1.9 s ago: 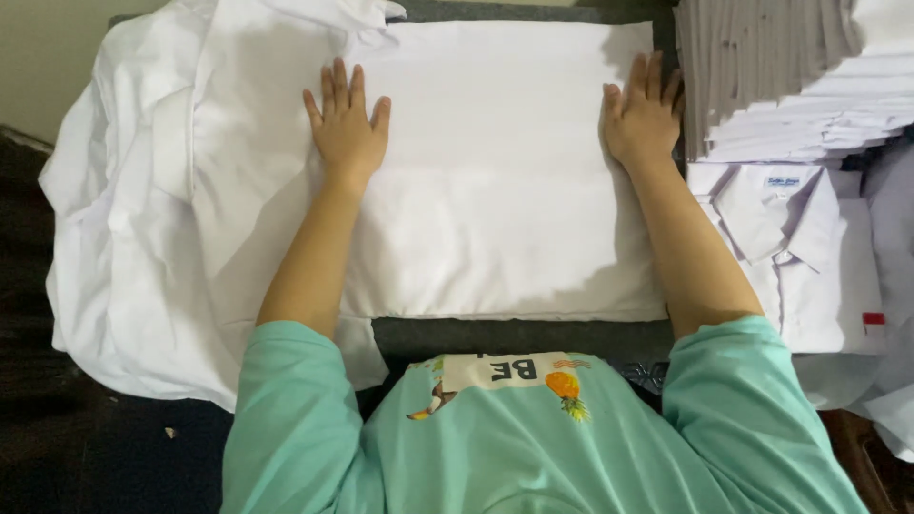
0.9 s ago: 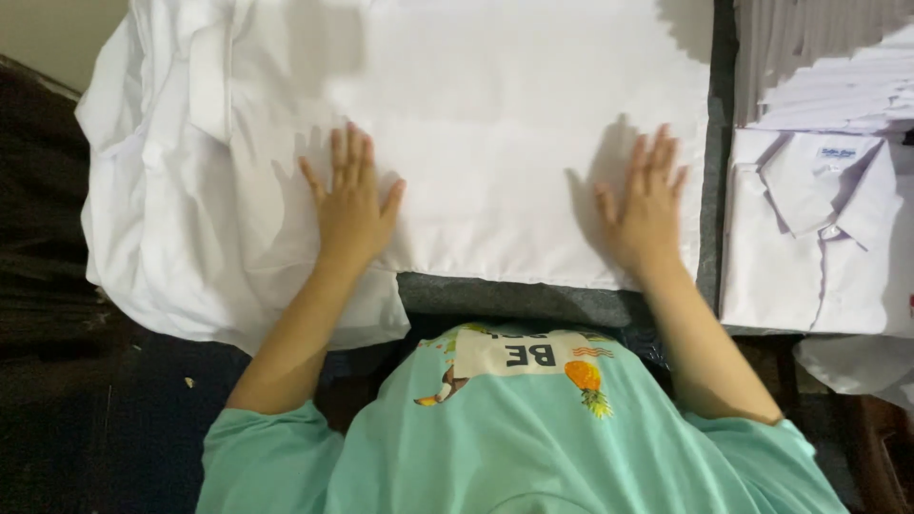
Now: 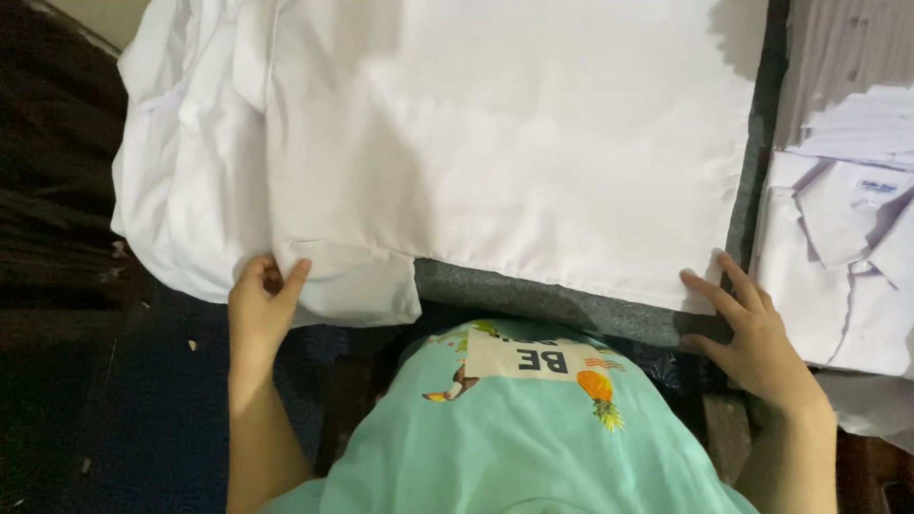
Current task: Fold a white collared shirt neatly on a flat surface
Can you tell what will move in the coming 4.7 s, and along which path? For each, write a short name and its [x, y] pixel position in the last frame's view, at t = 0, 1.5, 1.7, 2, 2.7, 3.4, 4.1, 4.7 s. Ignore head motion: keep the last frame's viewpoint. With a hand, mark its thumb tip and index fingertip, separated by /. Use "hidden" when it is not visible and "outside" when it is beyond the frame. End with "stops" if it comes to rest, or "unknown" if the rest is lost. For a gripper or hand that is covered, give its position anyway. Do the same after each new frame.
white collared shirt with black badge: [507, 121] [532, 70] [524, 77] [528, 77] [518, 145] [521, 154] [522, 151] [517, 139]
left hand: [303, 265]/[282, 278] [329, 12]/outside [306, 122]/[278, 92] [300, 147]/[291, 121] [293, 191]/[263, 225] [290, 164]/[289, 153] [311, 145]/[293, 158] [308, 150]/[290, 145]
right hand: [693, 340]/[687, 278] [754, 140]/[766, 127] [752, 180]/[768, 158] [724, 205]/[740, 193] [741, 247]/[746, 247] [756, 233]/[763, 242] [739, 219]/[751, 240] [744, 215]/[762, 229]

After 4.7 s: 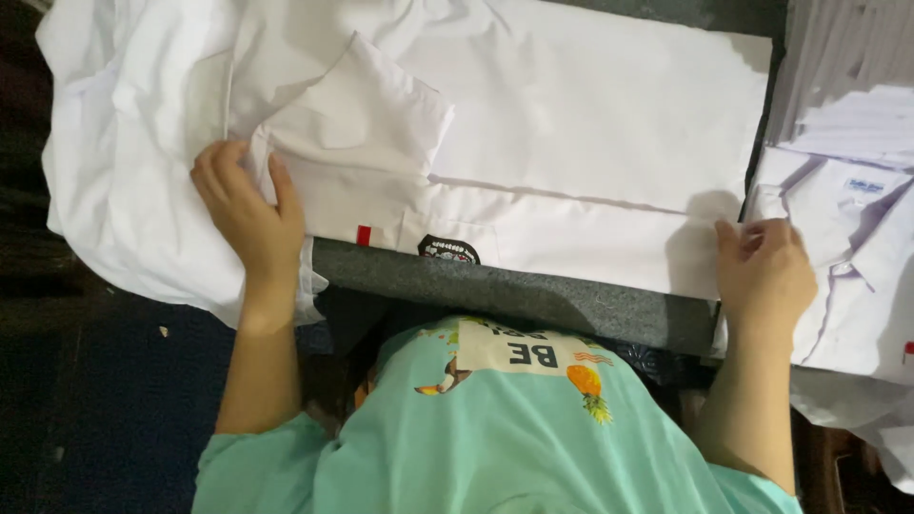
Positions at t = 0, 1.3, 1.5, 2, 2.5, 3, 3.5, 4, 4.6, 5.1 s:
left hand: [270, 153]/[249, 148] [395, 200]/[318, 145] [406, 209]/[321, 145] [363, 171]/[318, 159] [377, 171]/[324, 121] [373, 167]/[323, 117] [248, 209]/[227, 205] [235, 198]/[223, 206] [231, 223]/[226, 211] [236, 212]/[230, 208]
right hand: [734, 219]/[751, 234] [369, 65]/[397, 49] [387, 32]/[408, 39] [443, 116]/[459, 97] [401, 274]/[377, 211] [652, 257]/[677, 217] [714, 281]/[729, 293] [716, 287]/[731, 296] [615, 210]/[615, 187] [446, 252]/[453, 243]

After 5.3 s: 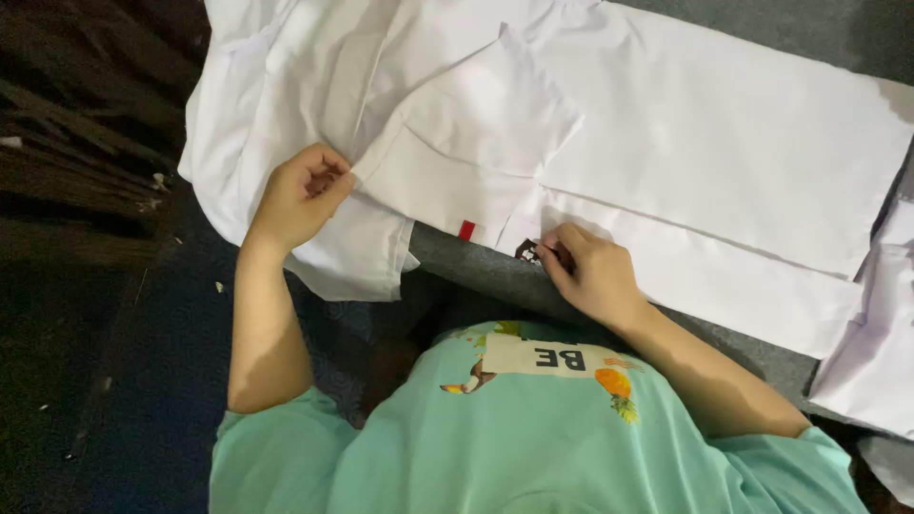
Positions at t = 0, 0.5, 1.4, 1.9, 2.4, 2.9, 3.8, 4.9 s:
left hand: [350, 182]/[348, 174] [354, 177]/[354, 162] [346, 174]/[346, 166] [358, 162]/[360, 138] [366, 151]/[362, 147] [368, 165]/[352, 159] [399, 178]/[379, 140] [627, 279]/[647, 224]
right hand: [542, 254]/[550, 247] [542, 255]/[551, 247] [542, 252]/[554, 247] [542, 252]/[553, 248] [543, 254]/[556, 249] [545, 255]/[556, 249] [617, 257]/[627, 227] [712, 237]/[710, 225]

